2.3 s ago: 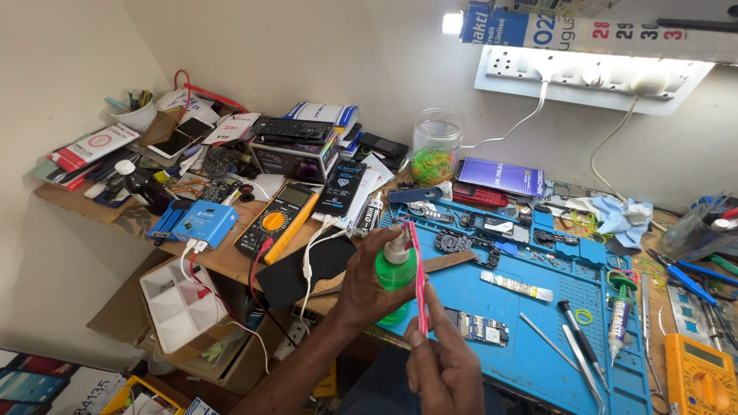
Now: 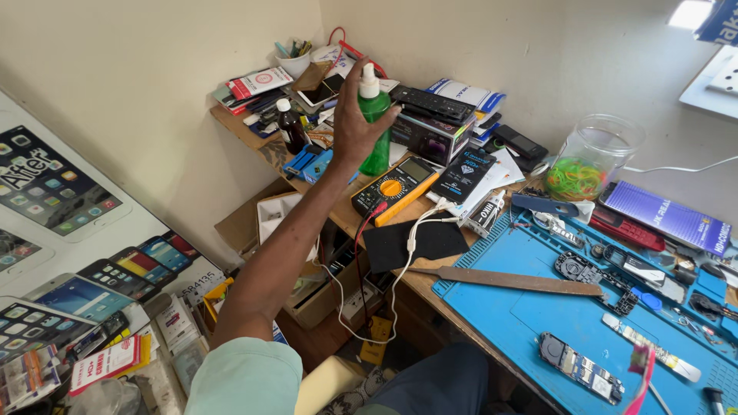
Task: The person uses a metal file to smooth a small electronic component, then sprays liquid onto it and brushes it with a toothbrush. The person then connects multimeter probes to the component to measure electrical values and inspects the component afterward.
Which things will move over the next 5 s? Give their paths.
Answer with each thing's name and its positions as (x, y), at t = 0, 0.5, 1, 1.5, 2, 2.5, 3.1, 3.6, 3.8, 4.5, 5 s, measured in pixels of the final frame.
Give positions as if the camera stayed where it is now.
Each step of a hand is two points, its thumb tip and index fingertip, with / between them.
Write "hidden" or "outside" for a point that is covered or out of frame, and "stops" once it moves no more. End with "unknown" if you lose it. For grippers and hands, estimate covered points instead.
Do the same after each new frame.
green spray bottle: (374, 124) (374, 146) (375, 164) stops
pink toothbrush: hidden outside outside outside (625, 410) outside outside outside outside outside outside

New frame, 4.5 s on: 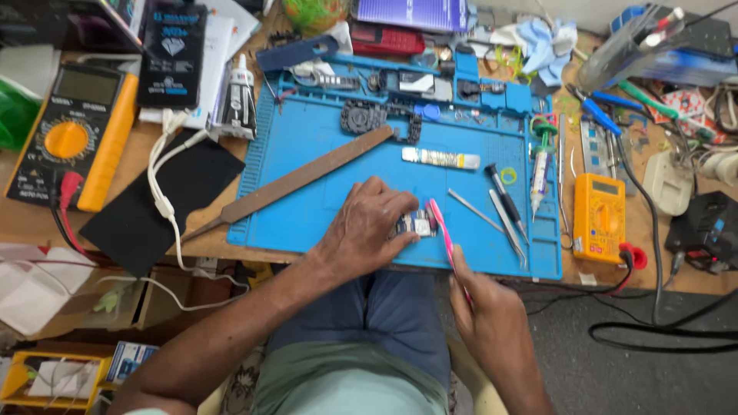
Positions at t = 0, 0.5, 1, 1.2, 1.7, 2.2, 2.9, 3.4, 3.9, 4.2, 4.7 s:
pink toothbrush: (447, 242) (468, 239) (480, 238) (468, 242) (451, 241) (444, 242) (430, 254) (447, 240) (448, 252) (445, 248) (457, 257)
left hand: (415, 244)/(414, 212) (414, 247)/(414, 214) (416, 248)/(415, 217) (415, 246)/(414, 215) (415, 244)/(414, 213) (414, 246)/(411, 216) (415, 250)/(411, 206) (410, 252)/(412, 209) (409, 248)/(405, 224) stops
right hand: (452, 290)/(453, 253) (508, 273)/(487, 241) (513, 267)/(489, 237) (497, 276)/(479, 241) (471, 292)/(460, 251) (453, 295)/(449, 255) (441, 296)/(438, 257) (454, 283)/(456, 242) (452, 290)/(452, 254) (451, 292)/(452, 257) (469, 301)/(467, 262)

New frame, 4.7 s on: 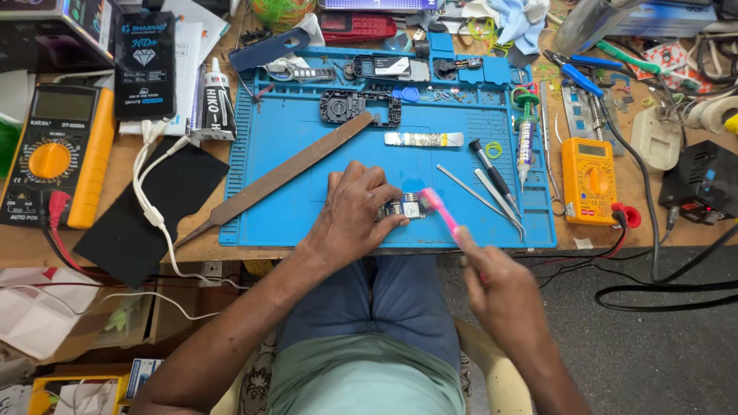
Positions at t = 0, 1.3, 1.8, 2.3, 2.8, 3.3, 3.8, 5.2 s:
pink toothbrush: (452, 226) (506, 165) (501, 174) stops
phone circuit board: (399, 209) (402, 210) (401, 214) (388, 212) (375, 209) (380, 189) stops
left hand: (406, 225)/(400, 200) (405, 230)/(406, 191) (415, 226)/(410, 208) (440, 372)/(441, 371) (396, 210)/(404, 201) (408, 264)/(426, 230) (340, 271)/(340, 252) (52, 275)/(57, 271)
right hand: (466, 266)/(460, 227) (515, 208)/(516, 174) (434, 234)/(450, 197) unknown

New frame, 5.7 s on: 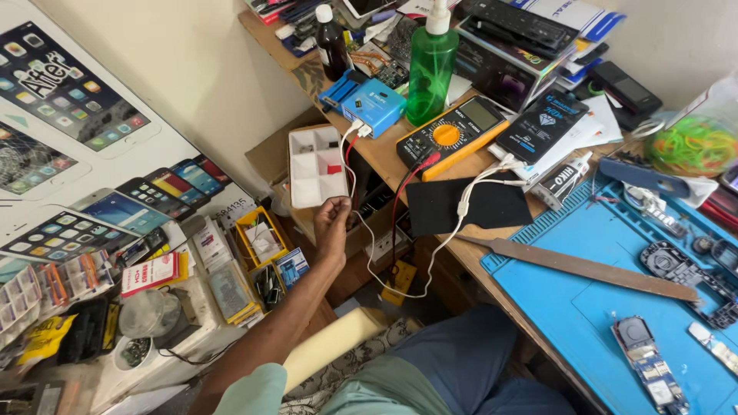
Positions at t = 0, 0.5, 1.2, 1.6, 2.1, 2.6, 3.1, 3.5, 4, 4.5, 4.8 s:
phone circuit board: (652, 369) (652, 369) (652, 369) (652, 369) (652, 369) outside (630, 413) (626, 411) (628, 413) stops
red USB cable with white plugs: (351, 190) (340, 216) (326, 250) (374, 326) (508, 389) outside (518, 397) (487, 382) (498, 379) (508, 384) (511, 389)
left hand: (352, 191)/(354, 191) (361, 211)/(364, 199) (349, 265)/(360, 271) (310, 205)/(325, 212) (391, 377)/(404, 380) outside outside outside outside stops

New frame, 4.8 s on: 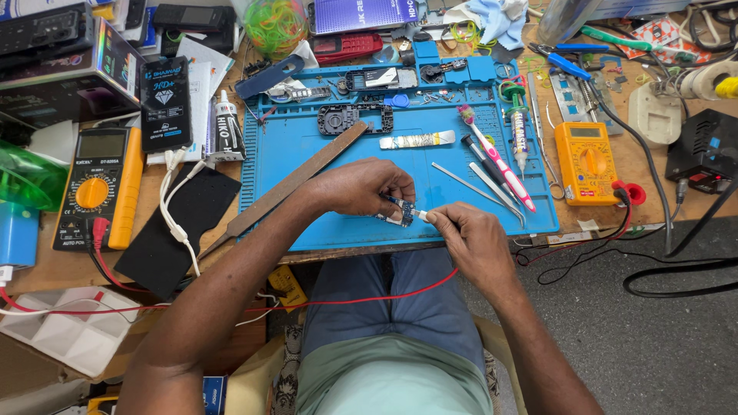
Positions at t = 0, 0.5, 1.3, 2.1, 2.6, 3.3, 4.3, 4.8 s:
phone circuit board: (398, 211) (399, 212) (394, 196) (388, 192) (373, 203) (368, 198) stops
red USB cable with white plugs: (283, 307) (288, 306) (310, 282) (295, 296) (282, 268) stops
small yellow multimeter: (587, 163) (587, 163) (587, 163) (587, 163) (587, 163) (579, 164) (465, 176) (469, 175)
left hand: (400, 221)/(407, 208) (398, 221)/(408, 208) (400, 208)/(406, 191) (400, 171)/(386, 156) (369, 188)/(357, 150) (419, 286)/(414, 250) (438, 326)/(435, 296) (423, 327)/(420, 299)
right hand: (430, 214)/(431, 216) (427, 215)/(428, 216) (423, 291)/(421, 262) (415, 204)/(438, 157) (443, 169)/(455, 137) (563, 198)/(620, 158) (469, 176)/(475, 169) (485, 177)/(482, 162)

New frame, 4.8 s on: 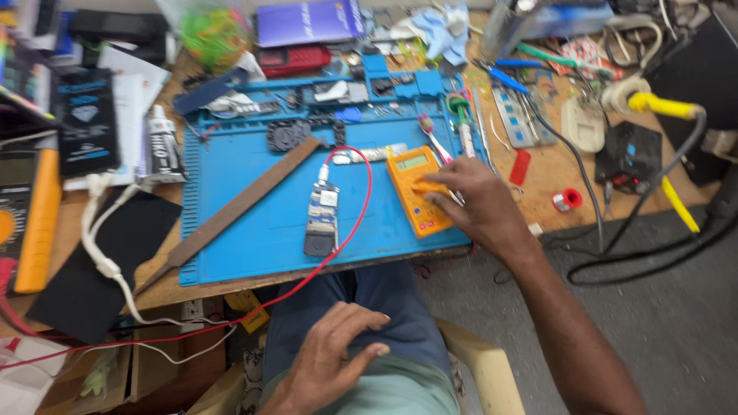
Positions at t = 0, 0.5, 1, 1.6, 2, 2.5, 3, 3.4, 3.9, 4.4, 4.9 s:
red multimeter probe: hidden hidden (425, 353) (473, 369) (408, 226) (360, 185) (355, 182) (355, 182) (352, 187) (359, 184) (350, 178)
black multimeter probe: hidden hidden hidden (421, 352) (213, 228) (274, 188) (279, 185) (279, 186) (277, 189) (272, 185) (285, 179)
left hand: (383, 349)/(379, 320) (370, 349)/(368, 323) (427, 349)/(428, 343) (374, 343)/(394, 305) (243, 222)/(243, 211) (300, 189)/(299, 188) (303, 186)/(300, 187) (302, 188)/(300, 187) (303, 190)/(301, 187) (301, 184)/(299, 180) (306, 176)/(301, 167)
right hand: (436, 195)/(433, 180) (419, 271)/(425, 256) (466, 350)/(454, 299) (391, 359)/(394, 325) (391, 231)/(394, 222) (336, 188)/(336, 182) (333, 187)/(333, 181) (332, 188)/(333, 182) (330, 190)/(334, 185) (337, 183)/(336, 175) (334, 176)/(336, 164)

